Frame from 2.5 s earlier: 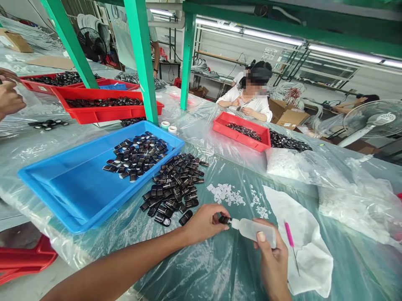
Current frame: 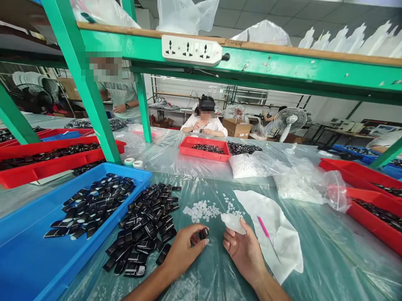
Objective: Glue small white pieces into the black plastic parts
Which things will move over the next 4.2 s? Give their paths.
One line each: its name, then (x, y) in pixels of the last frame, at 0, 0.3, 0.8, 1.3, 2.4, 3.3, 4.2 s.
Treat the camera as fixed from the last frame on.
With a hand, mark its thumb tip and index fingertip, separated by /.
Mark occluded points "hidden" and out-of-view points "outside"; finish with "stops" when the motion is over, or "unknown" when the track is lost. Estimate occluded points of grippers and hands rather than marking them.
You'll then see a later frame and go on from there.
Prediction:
translucent glue squeeze bottle: (234, 223) (234, 223) (232, 226) (231, 229) (230, 232) (230, 240) (229, 236)
right hand: (240, 219)/(236, 225) (238, 218)/(235, 226) (235, 220)/(235, 230) (234, 224)/(235, 232) (230, 230)/(227, 227) (226, 242)/(229, 232) (229, 234)/(227, 229)

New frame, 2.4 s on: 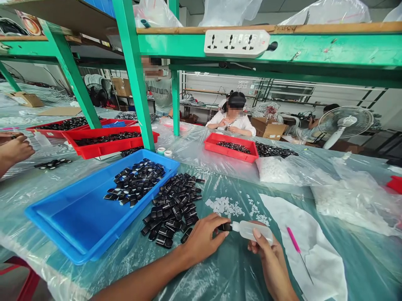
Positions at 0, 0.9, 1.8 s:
right hand: (254, 229)/(251, 226) (250, 239)/(253, 231) (254, 232)/(251, 228)

